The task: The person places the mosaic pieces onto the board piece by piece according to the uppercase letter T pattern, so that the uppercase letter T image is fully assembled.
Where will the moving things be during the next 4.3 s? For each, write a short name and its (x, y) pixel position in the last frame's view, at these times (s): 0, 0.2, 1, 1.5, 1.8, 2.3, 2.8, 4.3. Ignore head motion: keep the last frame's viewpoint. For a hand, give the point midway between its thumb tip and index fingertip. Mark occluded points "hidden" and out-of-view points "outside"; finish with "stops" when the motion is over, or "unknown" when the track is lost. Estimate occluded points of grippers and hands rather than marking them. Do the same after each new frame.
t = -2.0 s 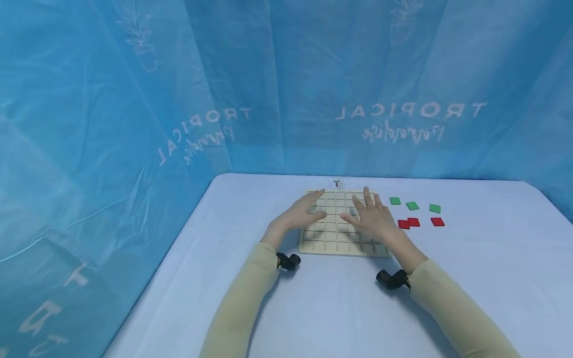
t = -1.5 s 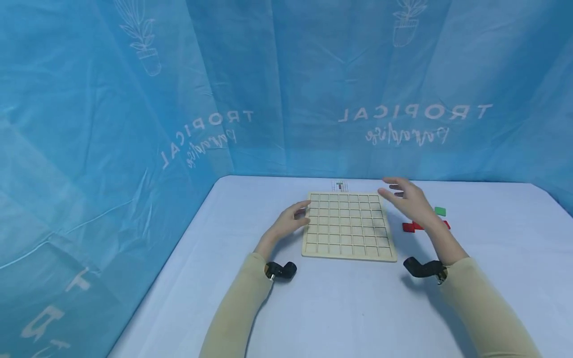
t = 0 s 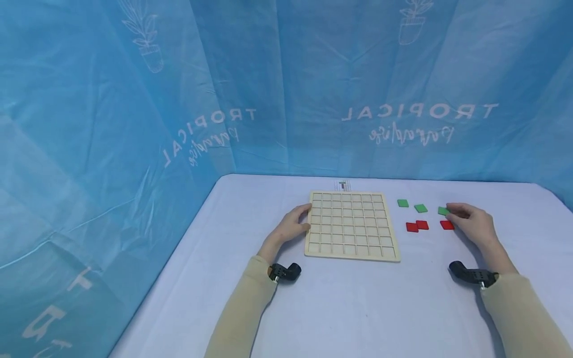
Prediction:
green square tile: (443, 211) (444, 211) (411, 182) (372, 183) (355, 186) (336, 190) (336, 199) (336, 205)
right hand: (439, 209) (439, 208) (406, 179) (368, 182) (351, 184) (334, 188) (332, 197) (344, 184)

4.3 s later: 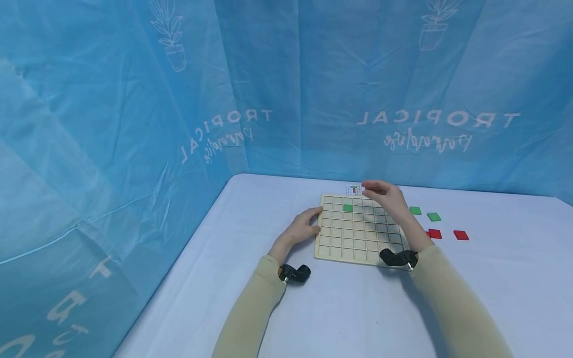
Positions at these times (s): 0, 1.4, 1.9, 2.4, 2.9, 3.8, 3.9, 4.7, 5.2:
green square tile: (433, 217) (433, 217) (434, 217) (438, 208) (423, 200) (373, 194) (371, 194) (362, 201) (359, 207)
right hand: (357, 188) (429, 211) (429, 214) (433, 205) (418, 196) (369, 191) (366, 191) (357, 199) (354, 204)

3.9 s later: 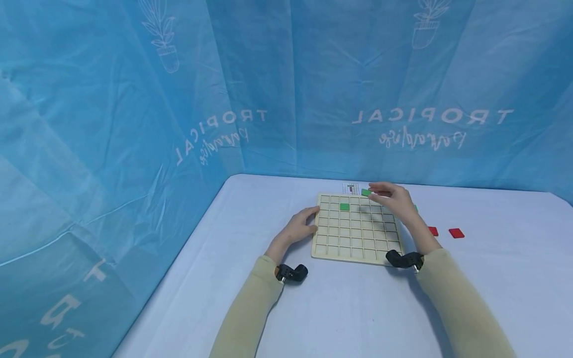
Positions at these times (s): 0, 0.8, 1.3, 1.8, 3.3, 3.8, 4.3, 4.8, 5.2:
green square tile: (366, 193) (358, 200) (355, 206) stops
green square tile: (415, 209) (415, 209) (415, 209) (415, 209) (415, 209) (412, 209) (410, 209) (410, 198) (397, 195)
right hand: (362, 190) (354, 197) (351, 203) (349, 205) (408, 197) (408, 205) (408, 207) (405, 196) (391, 192)

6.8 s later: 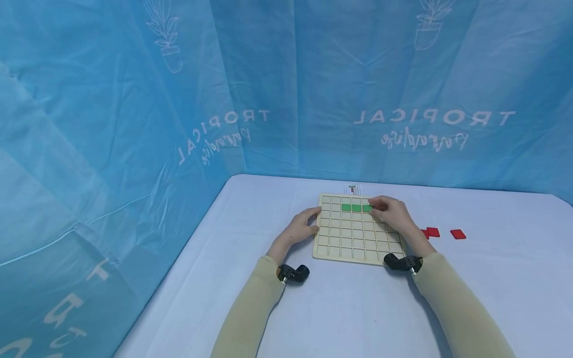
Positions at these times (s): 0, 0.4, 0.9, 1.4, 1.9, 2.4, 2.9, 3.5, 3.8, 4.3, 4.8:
red square tile: (458, 234) (458, 234) (458, 234) (458, 234) (458, 234) (458, 234) (457, 233) (457, 234) (460, 231) (456, 205) (403, 193)
right hand: (363, 206) (361, 205) (363, 189) (414, 188) (460, 205) (461, 218) (453, 229) (452, 230) (456, 228) (452, 203) (400, 189)

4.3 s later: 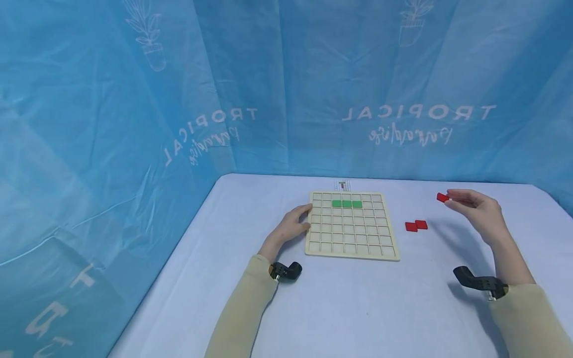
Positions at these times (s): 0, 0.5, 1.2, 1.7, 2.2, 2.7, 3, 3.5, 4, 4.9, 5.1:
red square tile: (442, 198) (391, 187) (355, 190) (350, 197) (346, 205) (347, 210) stops
right hand: (438, 196) (388, 185) (351, 188) (346, 195) (342, 203) (343, 208) (343, 209) (343, 203) (360, 182) (420, 205) (419, 212)

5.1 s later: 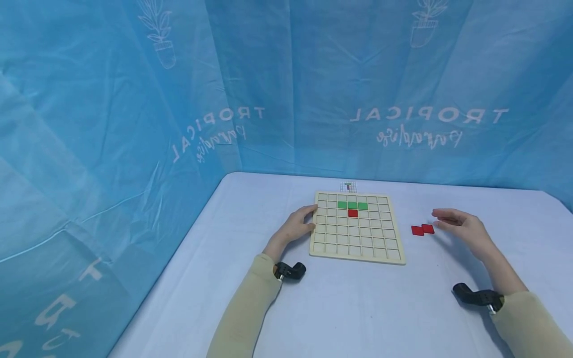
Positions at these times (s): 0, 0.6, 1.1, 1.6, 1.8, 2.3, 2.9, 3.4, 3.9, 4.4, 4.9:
red square tile: (428, 229) (428, 228) (434, 213) (403, 207) (386, 207) (359, 205) (353, 218) stops
right hand: (426, 215) (422, 224) (428, 211) (397, 204) (382, 205) (355, 204) (348, 216) (348, 220) (348, 212) (370, 195) (416, 201)

